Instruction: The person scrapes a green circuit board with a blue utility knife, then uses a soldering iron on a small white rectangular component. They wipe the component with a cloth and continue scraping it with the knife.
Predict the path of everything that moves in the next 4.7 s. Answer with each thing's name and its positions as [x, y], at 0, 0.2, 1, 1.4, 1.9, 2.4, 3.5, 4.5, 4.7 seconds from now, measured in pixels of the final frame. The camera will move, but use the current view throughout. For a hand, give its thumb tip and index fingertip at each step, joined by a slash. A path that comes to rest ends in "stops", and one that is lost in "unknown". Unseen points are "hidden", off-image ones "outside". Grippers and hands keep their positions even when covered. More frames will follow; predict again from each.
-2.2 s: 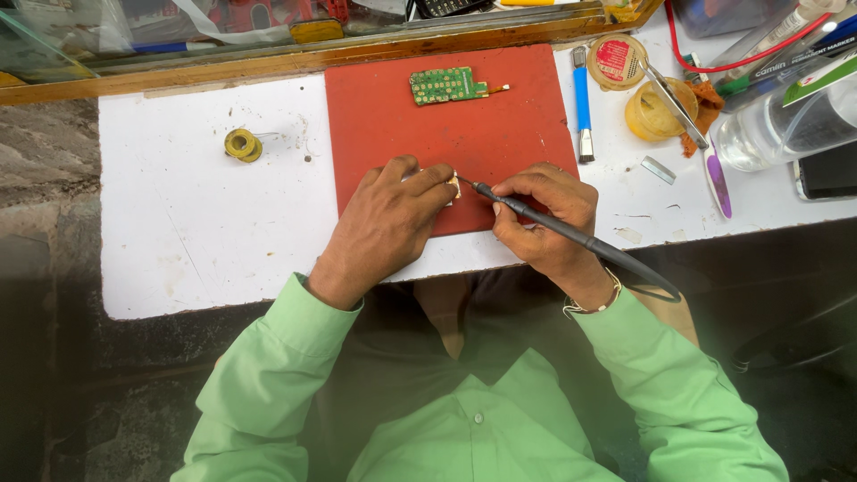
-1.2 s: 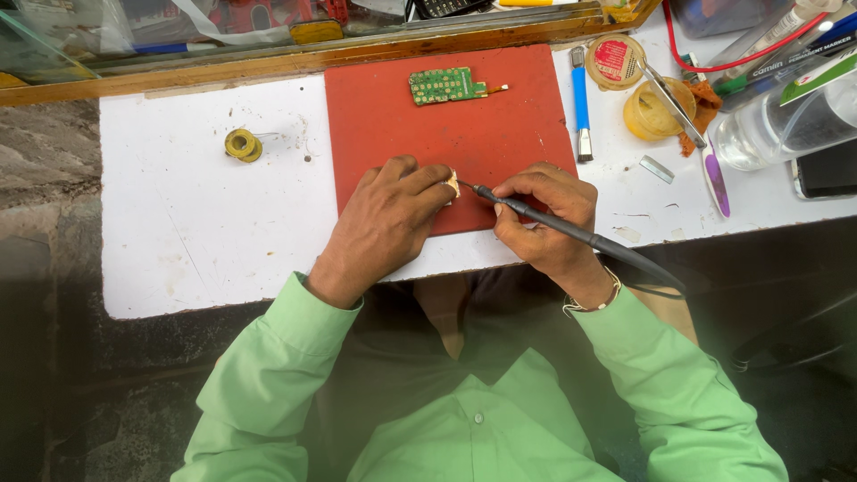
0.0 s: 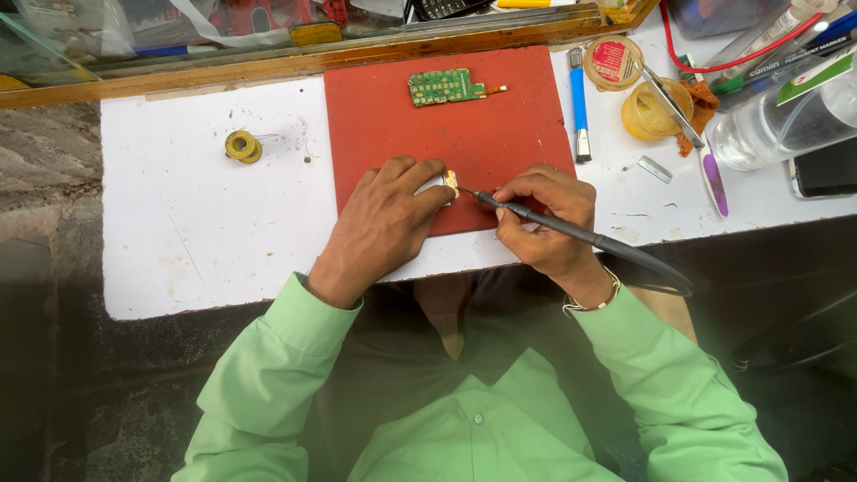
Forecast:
black soldering iron: [552, 224] [552, 224] [553, 224] [555, 225] [577, 208] outside outside hidden hidden
small white rectangular component with orange flex cable: [439, 185] [439, 185] [440, 184] [439, 184] [437, 183] [425, 174] [385, 182] [403, 187] [407, 187]
left hand: [427, 208]/[449, 195] [426, 208]/[448, 195] [428, 207]/[448, 195] [428, 208]/[448, 196] [429, 208]/[447, 194] [428, 199]/[433, 182] [388, 198]/[397, 174] [407, 206]/[413, 184] [408, 205]/[415, 182]
right hand: [505, 208]/[505, 196] [505, 208]/[504, 196] [507, 211]/[507, 200] [509, 212]/[508, 202] [539, 193]/[542, 188] outside outside unknown

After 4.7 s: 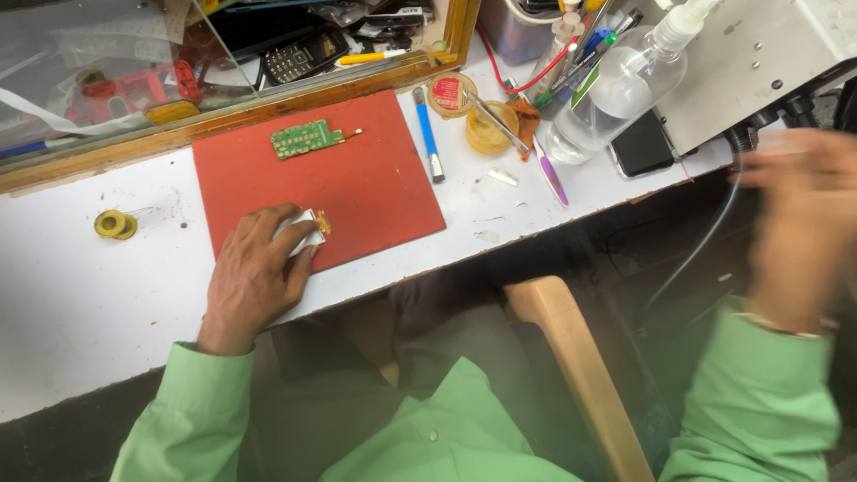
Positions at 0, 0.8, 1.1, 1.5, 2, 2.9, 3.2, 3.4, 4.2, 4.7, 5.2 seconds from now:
small white rectangular component with orange flex cable: [305, 232] [324, 224] [322, 224] [326, 223] [327, 221] [332, 219] [331, 220] [331, 219] [338, 220] stops
orange cloth: [528, 120] [528, 120] [528, 120] [530, 119] [596, 113] [320, 216] [323, 218] [324, 219] [337, 230] [318, 214] [320, 214]
left hand: [310, 248]/[311, 226] [335, 242]/[332, 216] [334, 241]/[331, 216] [337, 241]/[332, 216] [339, 240]/[339, 222] [337, 242]/[346, 225] [336, 242]/[345, 224] [337, 241]/[346, 226] [340, 238]/[338, 223] stops
right hand: [738, 151]/[738, 143] [533, 137]/[544, 129] [532, 137]/[543, 127] [538, 134]/[545, 124] [647, 119]/[648, 135] [352, 203]/[346, 198] [360, 213]/[346, 205] [364, 215]/[351, 208] [382, 217]/[366, 213] [356, 208]/[347, 203] [364, 213]/[352, 207]

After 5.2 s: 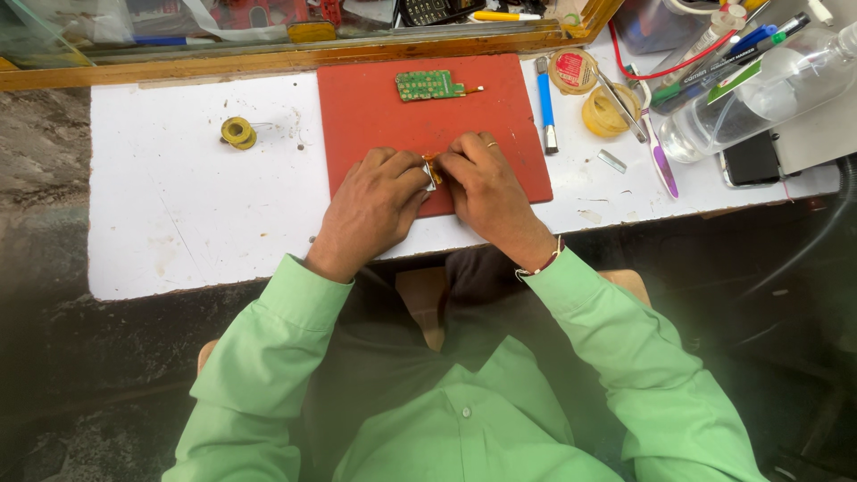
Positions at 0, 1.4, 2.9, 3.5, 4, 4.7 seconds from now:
small white rectangular component with orange flex cable: [426, 177] [417, 159] stops
orange cloth: [433, 161] [500, 153] [430, 144] [431, 148] [436, 159] [428, 143]
left hand: [425, 194]/[424, 181] [413, 171]/[407, 165] [403, 178]/[421, 157] stops
right hand: [449, 174]/[441, 166] [506, 136]/[493, 114] [435, 146]/[431, 139] [443, 155]/[435, 148] [455, 174]/[444, 168] [432, 144]/[429, 137]

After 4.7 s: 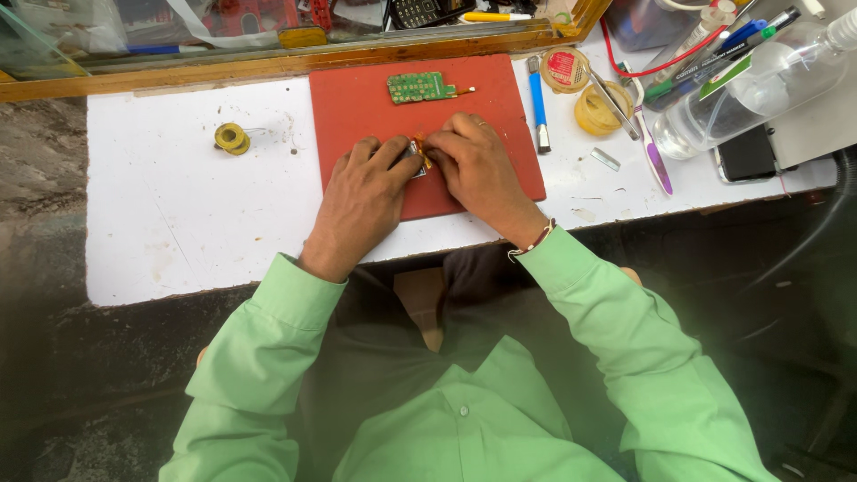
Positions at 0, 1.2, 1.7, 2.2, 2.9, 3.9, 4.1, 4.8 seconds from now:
orange cloth: [420, 145] [577, 127] stops
left hand: [397, 178]/[416, 157] [411, 185]/[416, 167] stops
right hand: [426, 146]/[423, 139] [679, 69]/[746, 23] [801, 20]/outside outside [411, 226]/[429, 154] [407, 210]/[419, 137] [418, 225]/[425, 154] [421, 230]/[429, 164]

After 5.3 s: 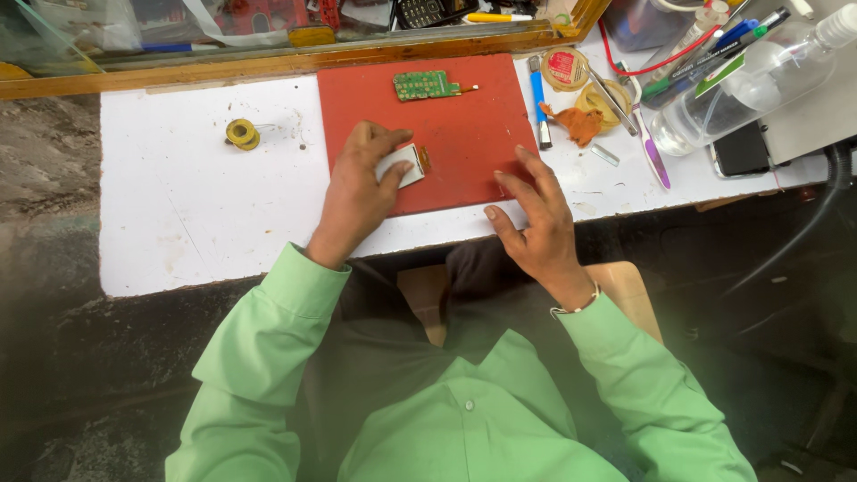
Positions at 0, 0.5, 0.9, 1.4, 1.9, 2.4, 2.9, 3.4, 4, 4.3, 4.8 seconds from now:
small white rectangular component with orange flex cable: [400, 167] [401, 167] [414, 175] [415, 176] [408, 177] [410, 176] [421, 176] stops
orange cloth: [576, 123] [576, 123] [566, 131] [553, 142] [537, 154] [542, 88] stops
blue utility knife: [538, 100] [538, 100] [538, 98] [565, 92] [555, 95] [642, 46] [497, 179] [469, 192] [476, 215] [463, 190] [479, 202]
left hand: [409, 165]/[408, 134] [407, 146]/[400, 130] [418, 172]/[421, 157] [422, 174]/[423, 155] [428, 164]/[416, 121] [422, 166]/[419, 141] [421, 179]/[422, 171] stops
right hand: [486, 210]/[500, 175] [500, 193]/[509, 171] [531, 118]/[539, 100] [559, 99]/[565, 54] [576, 112]/[563, 91] [648, 56]/[649, 16] [493, 183]/[495, 166] [461, 194]/[459, 170] [472, 216]/[470, 193] [459, 195]/[459, 169] [468, 202]/[466, 179]

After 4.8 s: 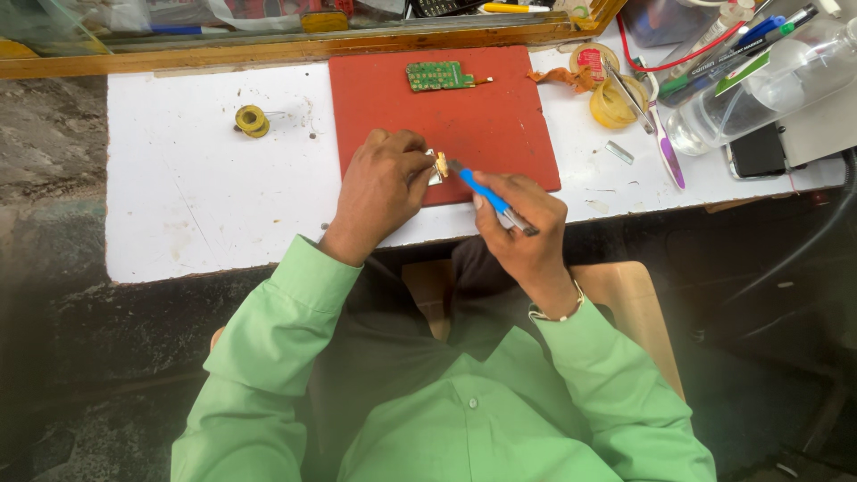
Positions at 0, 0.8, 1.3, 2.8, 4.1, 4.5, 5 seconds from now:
small white rectangular component with orange flex cable: [433, 167] [433, 167] [432, 168] [427, 152] stops
blue utility knife: [490, 197] [489, 186] [487, 211] [474, 170] [486, 189] [477, 173] [497, 146]
right hand: [477, 197]/[476, 173] [480, 189]/[478, 165] [479, 212]/[479, 189] [465, 172]/[466, 149] [478, 189]/[479, 167] [466, 175]/[466, 152] [487, 149]/[482, 136]

